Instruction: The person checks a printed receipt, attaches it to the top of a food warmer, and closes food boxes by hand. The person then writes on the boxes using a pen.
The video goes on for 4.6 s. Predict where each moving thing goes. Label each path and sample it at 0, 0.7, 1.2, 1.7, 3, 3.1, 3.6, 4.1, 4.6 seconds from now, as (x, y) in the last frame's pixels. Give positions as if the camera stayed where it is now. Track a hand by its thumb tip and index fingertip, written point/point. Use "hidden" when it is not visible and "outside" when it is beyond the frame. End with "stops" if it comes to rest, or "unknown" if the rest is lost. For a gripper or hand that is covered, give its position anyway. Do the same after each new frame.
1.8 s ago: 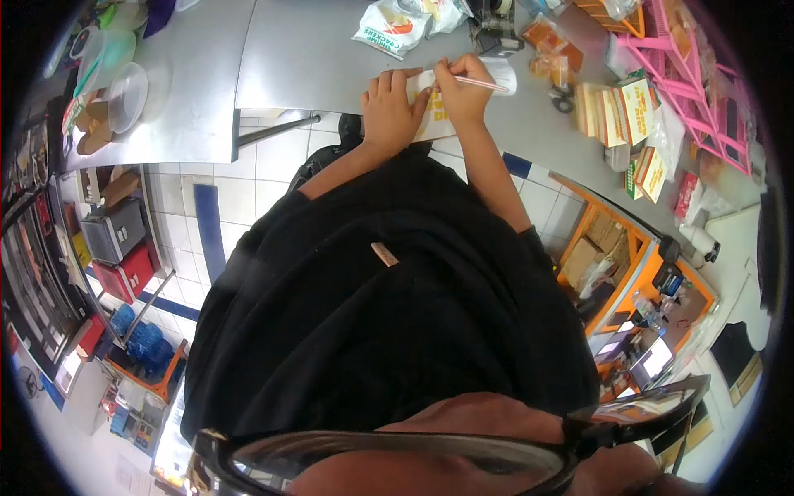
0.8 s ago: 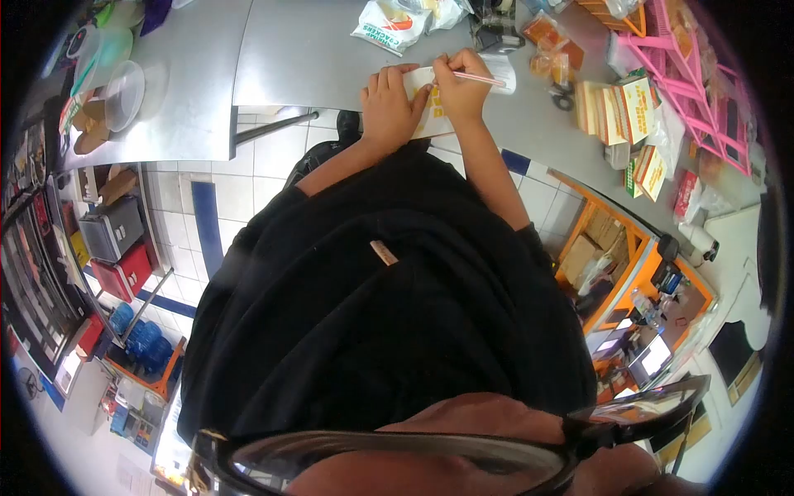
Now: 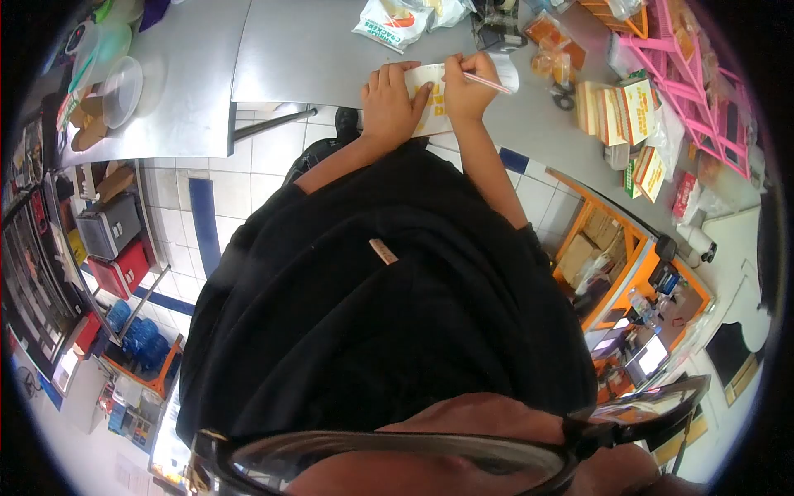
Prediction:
white food box with orange lettering: (426, 100) (427, 100) (429, 99) (428, 99) (429, 100) (429, 100) (431, 97) (440, 83) (396, 71)
pink and white pen: (483, 82) (486, 83) (490, 81) (491, 81) (493, 83) (492, 83) (558, 94) stops
left hand: (430, 88)/(411, 66) (429, 88)/(411, 66) (430, 88)/(415, 64) (429, 88)/(415, 65) (429, 88)/(414, 64) (429, 88)/(414, 64) (430, 92)/(386, 66) (442, 116)/(396, 51) (412, 104)/(334, 52)
right hand: (452, 57)/(461, 72) (460, 58)/(467, 73) (461, 57)/(468, 73) (464, 57)/(471, 73) (471, 59)/(475, 74) (471, 58)/(474, 72) (542, 83)/(557, 90) (461, 99)/(469, 79) (516, 18)/(514, 21)

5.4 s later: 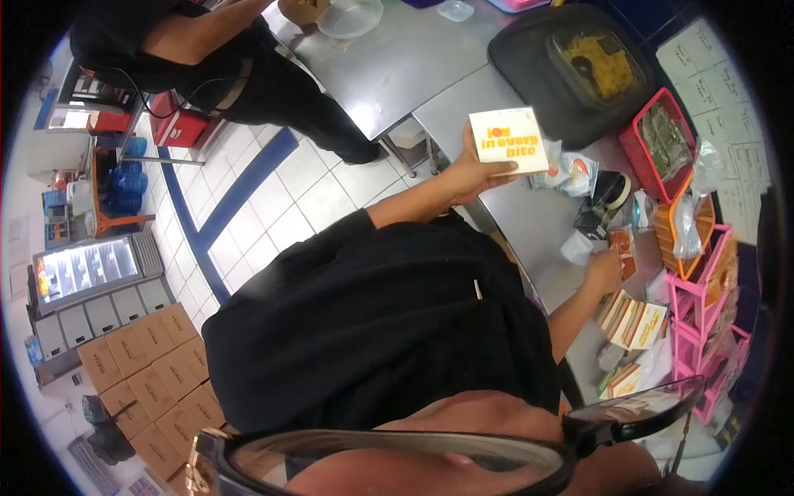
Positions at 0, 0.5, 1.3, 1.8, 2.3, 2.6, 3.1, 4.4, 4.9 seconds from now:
white food box with orange lettering: (510, 141) (514, 146) (533, 170) (515, 177) (507, 179) (510, 187) (507, 174) (626, 307) (626, 395)
left hand: (516, 167)/(481, 122) (506, 149)/(516, 158) (514, 163)/(525, 170) (511, 180)/(525, 185) (500, 183)/(517, 189) (499, 196)/(513, 209) (507, 201)/(511, 178) (549, 280)/(579, 221) (551, 290)/(571, 268)
right hand: (600, 255)/(605, 259) (559, 190)/(554, 187) (518, 189)/(539, 193) (522, 217)/(549, 199) (513, 208)/(549, 193) (515, 223)/(550, 211) (511, 221)/(550, 203) (612, 310)/(628, 309) (617, 387)/(614, 385)

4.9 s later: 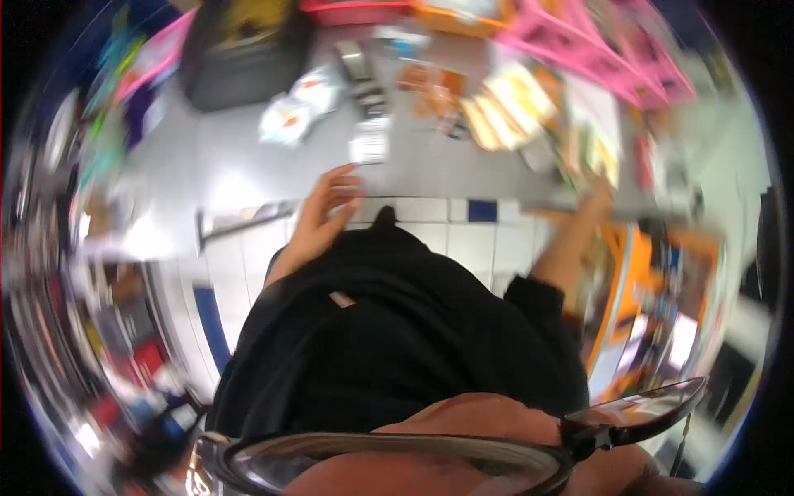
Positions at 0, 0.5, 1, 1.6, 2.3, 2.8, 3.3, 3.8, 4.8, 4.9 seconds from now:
white nugget box with orange lettering: hidden hidden (74, 207) (71, 202) (34, 246) (163, 180) (214, 162) (198, 170) (225, 179) (227, 179)
left hand: (356, 203)/(352, 167) (139, 220)/(127, 221) (83, 251)/(91, 252) (79, 203)/(87, 198) (47, 251)/(55, 243) (185, 208)/(180, 191) (232, 210)/(219, 210) (186, 174)/(201, 178) (216, 163)/(226, 170) (219, 160)/(227, 168)
right hand: (582, 163)/(580, 163) (549, 149)/(557, 151) (209, 151)/(210, 141) (168, 192)/(173, 196) (153, 185)/(156, 188) (219, 142)/(221, 143) (228, 185)/(234, 185) (218, 159)/(239, 159) (242, 147)/(251, 154) (244, 147)/(251, 153)

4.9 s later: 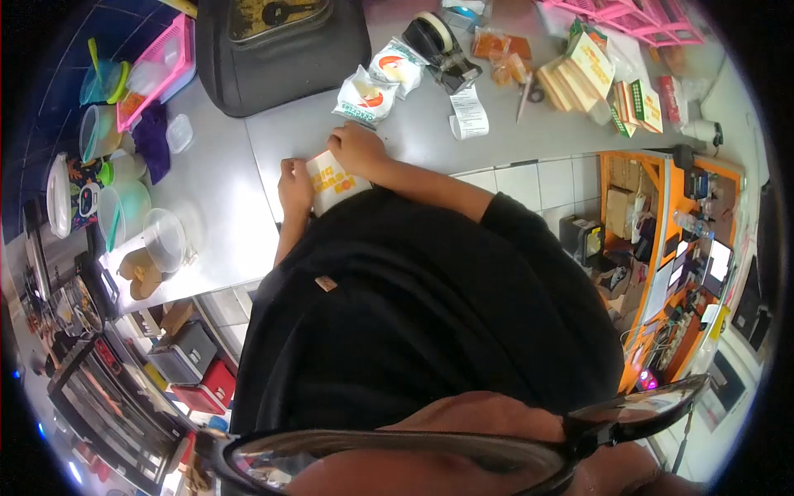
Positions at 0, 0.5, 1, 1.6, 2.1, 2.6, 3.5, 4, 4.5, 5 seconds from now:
pink and white pen: (524, 97) (524, 97) (524, 97) (524, 97) (524, 97) (524, 95) (420, 115) (433, 135) (422, 122) (423, 123)
white nugget box with orange lettering: (335, 180) (326, 180) (365, 216) (388, 228) (388, 224) (317, 160) (354, 172) (337, 174) (387, 170) (385, 171)
left hand: (297, 159)/(303, 166) (280, 161)/(292, 159) (336, 184)/(341, 181) (362, 197)/(360, 190) (378, 203)/(365, 191) (303, 149)/(270, 160) (334, 179)/(303, 182) (338, 169)/(314, 159) (388, 165)/(369, 146) (387, 164)/(369, 146)
right hand: (329, 139)/(337, 144) (337, 118)/(349, 90) (459, 58)/(458, 68) (446, 110)/(448, 108) (381, 204)/(387, 202) (515, 104)/(529, 110) (395, 117)/(392, 112) (390, 127)/(389, 119) (382, 124)/(399, 129) (385, 126)/(401, 130)

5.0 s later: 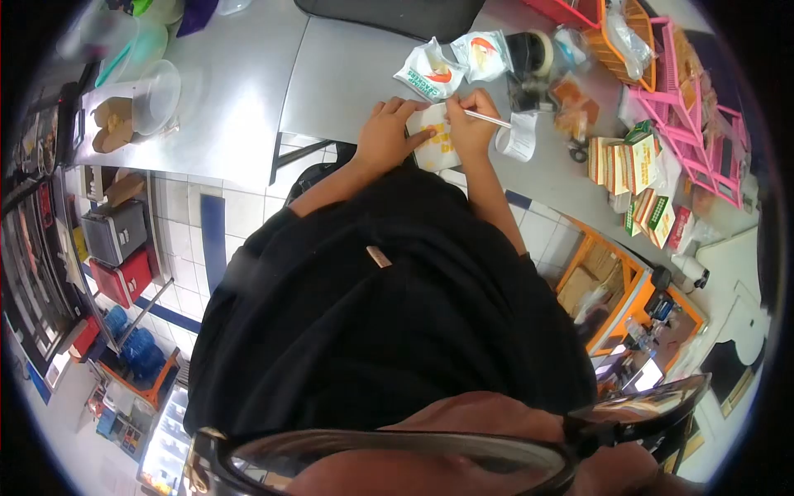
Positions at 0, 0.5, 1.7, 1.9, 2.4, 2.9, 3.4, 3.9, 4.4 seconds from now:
pink and white pen: (484, 118) (484, 119) (495, 129) (491, 125) (492, 126) (492, 127) (541, 170) hidden hidden
white nugget box with orange lettering: (434, 138) (433, 137) (436, 136) (434, 136) (434, 136) (435, 136) (446, 146) (657, 184) (659, 180)
left hand: (430, 134)/(423, 108) (430, 133)/(424, 107) (430, 134)/(422, 107) (431, 134)/(423, 107) (431, 134)/(423, 106) (430, 134)/(423, 107) (430, 138)/(430, 119) (514, 154)/(521, 119) (293, 103)/(260, 93)
right hand: (449, 99)/(461, 112) (452, 98)/(464, 111) (463, 99)/(471, 113) (462, 99)/(471, 113) (464, 98)/(473, 112) (467, 97)/(474, 111) (491, 137)/(494, 139) (668, 200)/(658, 192) (634, 185)/(637, 184)

